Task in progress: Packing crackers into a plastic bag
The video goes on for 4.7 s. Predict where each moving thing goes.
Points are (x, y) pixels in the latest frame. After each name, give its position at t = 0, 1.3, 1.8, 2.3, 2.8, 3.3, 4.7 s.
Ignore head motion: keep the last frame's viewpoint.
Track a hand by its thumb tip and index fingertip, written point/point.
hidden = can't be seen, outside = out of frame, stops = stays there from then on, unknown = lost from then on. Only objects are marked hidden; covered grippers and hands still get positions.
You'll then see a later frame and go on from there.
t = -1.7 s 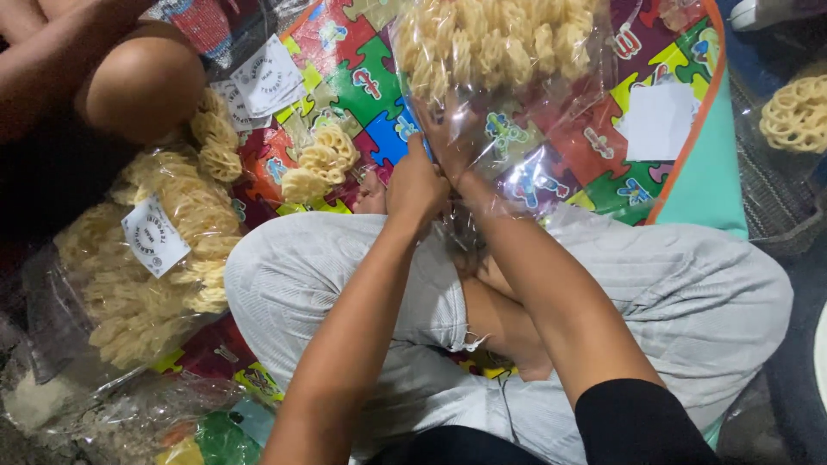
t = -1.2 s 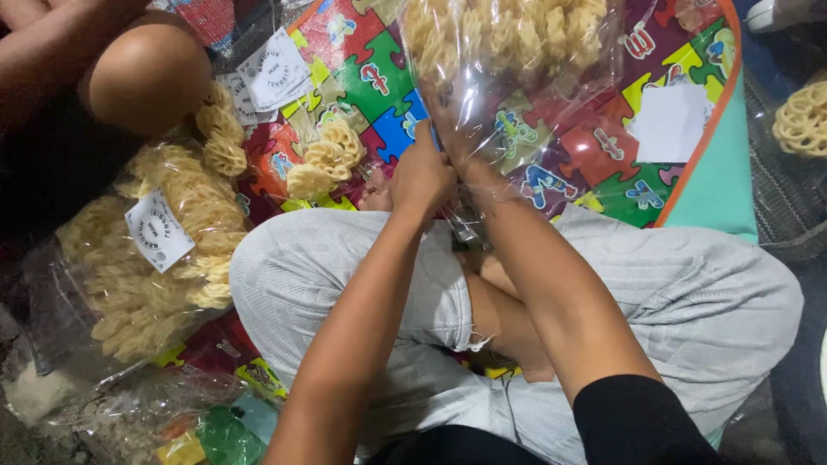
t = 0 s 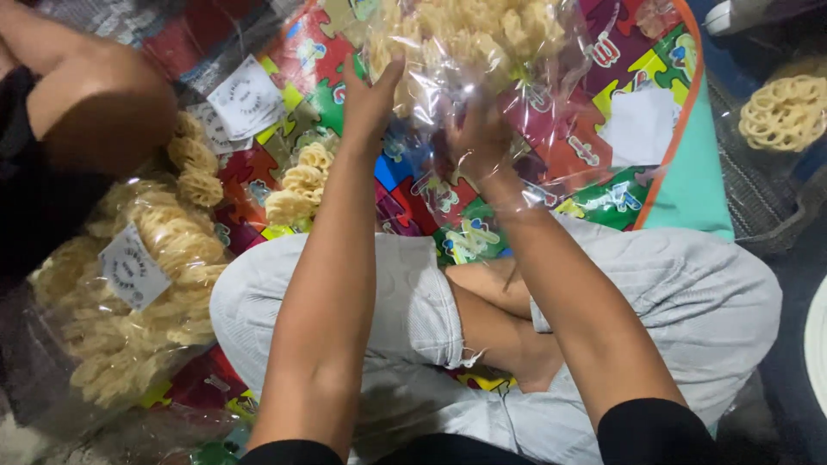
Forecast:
large clear plastic bag of cracker packets: (472, 84) (507, 99) (499, 104) (473, 107) (454, 112) (490, 90) (481, 88)
left hand: (402, 60)/(346, 54) (601, 187)/(641, 118) (610, 265)/(604, 270) (519, 221)/(510, 196) (524, 248)/(525, 218) (475, 275)/(515, 227) (516, 226)/(511, 210)
right hand: (448, 96)/(469, 63) (559, 115)/(573, 88) (497, 87)/(533, 37) (468, 101)/(519, 77) (459, 96)/(464, 73) (510, 96)/(524, 79) (496, 157)/(506, 127)

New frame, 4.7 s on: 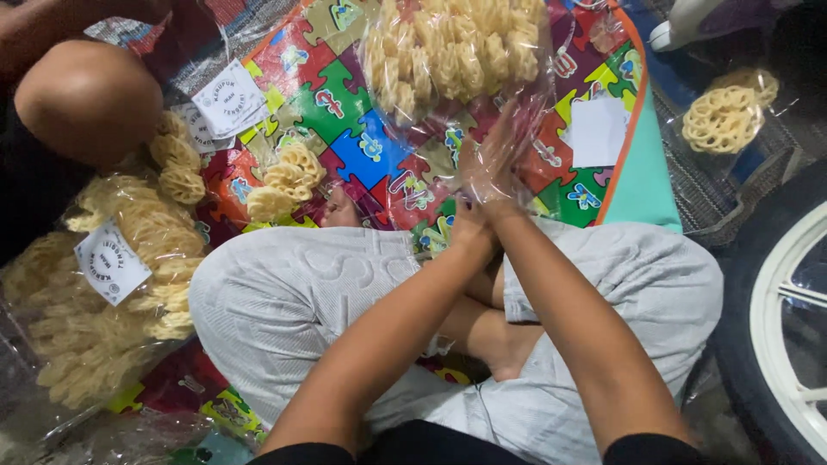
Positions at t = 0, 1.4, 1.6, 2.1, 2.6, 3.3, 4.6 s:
large clear plastic bag of cracker packets: (455, 97) (453, 90) (461, 93) (458, 87) (485, 87) (485, 87) (460, 100)
small clear packet of pale crackers: hidden outside outside outside (469, 133) (525, 166) (635, 125)
left hand: (490, 226)/(485, 212) (336, 86)/(324, 76) outside outside (411, 130)/(428, 90) (461, 147)/(453, 132) (470, 213)/(477, 207)
right hand: (469, 159)/(478, 131) (569, 137)/(568, 136) (575, 127)/(573, 125) (566, 124)/(566, 125) (554, 160)/(554, 125) (596, 132)/(566, 135) (672, 122)/(644, 95)

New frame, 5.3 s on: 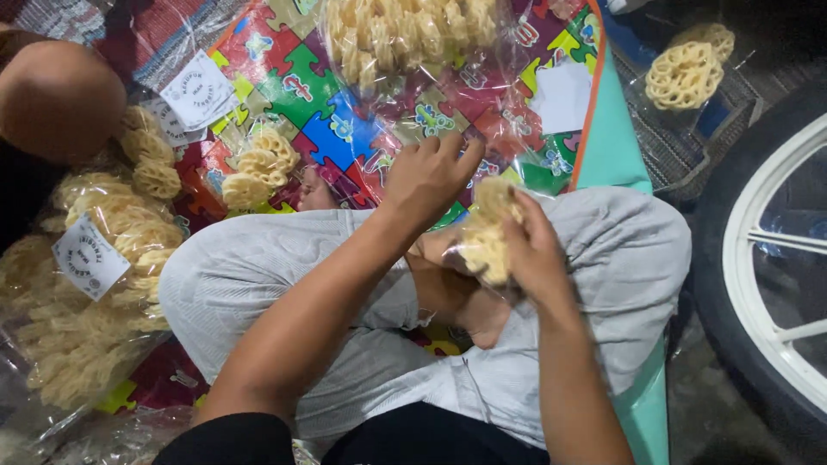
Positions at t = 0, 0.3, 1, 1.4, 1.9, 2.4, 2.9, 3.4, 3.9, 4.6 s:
large clear plastic bag of cracker packets: (424, 75) (422, 72) (419, 71) (421, 59) (419, 58) (423, 57) (419, 56) (421, 50) stops
small clear packet of pale crackers: (491, 230) (471, 135) (435, 86) (434, 72) (433, 69) (429, 63) (439, 63) stops
left hand: (459, 154)/(467, 150) (461, 154)/(469, 148) (471, 158)/(479, 156) (472, 170)/(480, 170) (468, 176)/(479, 172) (469, 179)/(480, 170) (471, 179)/(472, 176) (490, 183)/(485, 135) (485, 159)/(479, 135) (471, 117)/(466, 103)
right hand: (507, 219)/(512, 188) (467, 153)/(494, 151) (434, 105)/(463, 108) (438, 88)/(465, 99) (425, 109)/(452, 86) (434, 108)/(449, 101) (465, 239)/(473, 244) outside outside outside

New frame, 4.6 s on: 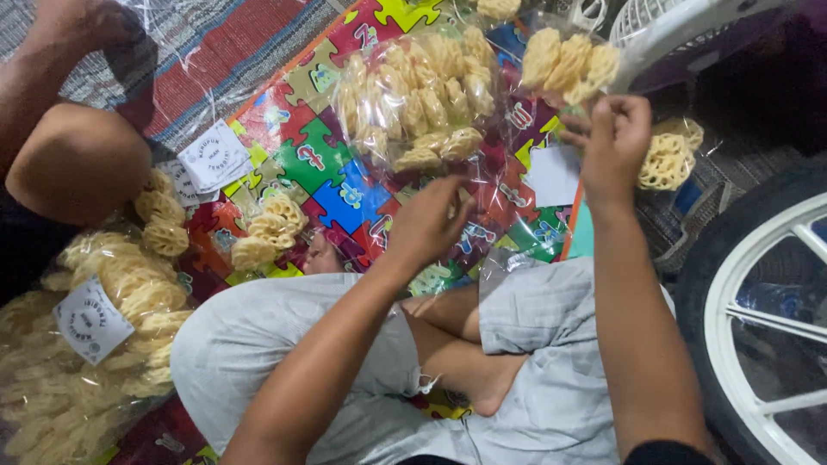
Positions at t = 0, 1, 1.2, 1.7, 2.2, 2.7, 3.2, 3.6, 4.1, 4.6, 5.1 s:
small clear packet of crackers, one darker: (569, 65) (483, 204) (480, 204) (484, 203) (477, 201) (479, 205) (500, 160) (499, 178) (492, 183) (583, 166) (669, 197)
left hand: (478, 203)/(472, 188) (431, 157)/(451, 168) (427, 156)/(445, 163) (427, 159)/(447, 162) (416, 154)/(433, 153) (421, 160)/(430, 165) (445, 193)/(450, 181) (449, 178)/(434, 130) (463, 193)/(440, 156) (500, 229)/(473, 175) (484, 250)/(500, 240)
right hand: (605, 107)/(609, 107) (556, 178)/(547, 178) (564, 178)/(544, 171) (556, 179)/(551, 178) (547, 183)/(520, 180) (550, 181)/(530, 200) (593, 184)/(529, 161) (558, 179)/(559, 161) (535, 182)/(537, 167) (613, 171)/(599, 149) (657, 230)/(697, 177)

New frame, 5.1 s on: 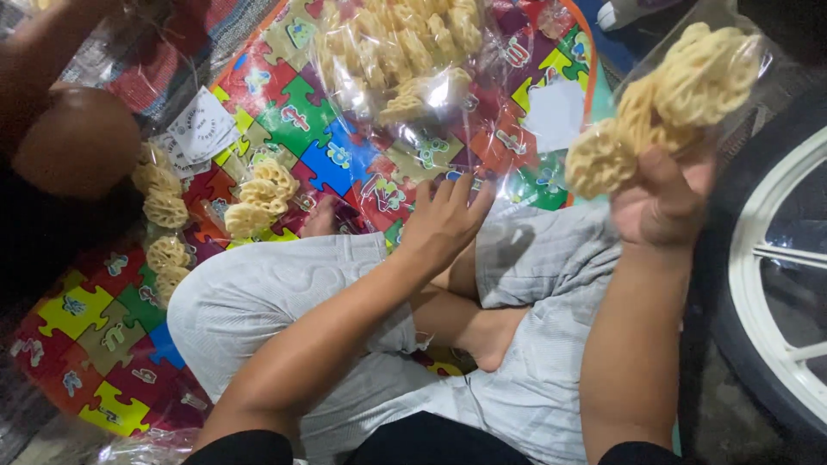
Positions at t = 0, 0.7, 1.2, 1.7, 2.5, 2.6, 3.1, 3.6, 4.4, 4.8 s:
small clear packet of crackers, one darker: (662, 110) (499, 270) (489, 195) (489, 122) (496, 112) (490, 110) (496, 89) (496, 81) (499, 77) (493, 82)
left hand: (469, 196)/(485, 184) (482, 183)/(488, 170) (470, 179)/(488, 166) (481, 184)/(497, 181) (468, 181)/(495, 181) (472, 183)/(494, 186) (503, 240)/(503, 237) (449, 221)/(446, 205) (441, 232)/(438, 216) (443, 235)/(441, 221)
right hand: (650, 152)/(696, 84) (521, 313)/(518, 252) (473, 217)/(493, 202) (467, 177)/(485, 155) (481, 147)/(498, 116) (481, 142)/(498, 110) (485, 128)/(479, 92) (499, 122)/(477, 95) (504, 124)/(484, 95) (495, 129)/(476, 107)

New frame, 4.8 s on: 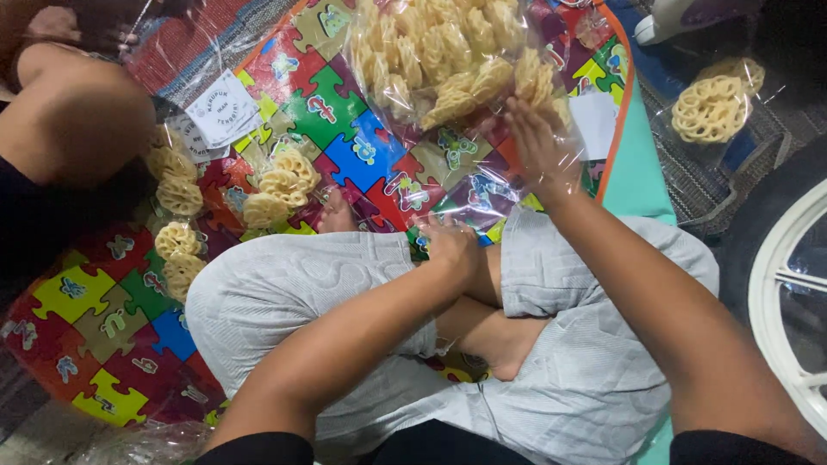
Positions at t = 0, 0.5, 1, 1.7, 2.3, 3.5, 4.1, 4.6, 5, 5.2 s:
small clear packet of pale crackers: hidden hidden hidden (605, 4) (529, 208) (514, 178) (513, 154) (517, 160) (504, 157) (503, 155)
left hand: (463, 240)/(461, 226) (455, 238)/(454, 226) (495, 294)/(474, 265) (501, 225)/(493, 221) (487, 155)/(495, 160) (468, 118)/(475, 115) (491, 170)/(473, 136) (456, 127)/(457, 104) (464, 139)/(460, 134) (467, 148)/(461, 127)
right hand: (531, 137)/(512, 113) (509, 240)/(503, 238) outside (661, 40)/(673, 36) (654, 204)/(647, 163) (589, 150)/(588, 139) (596, 139)/(574, 120) (564, 168)/(598, 106) (546, 155)/(553, 137) (554, 148)/(560, 131)

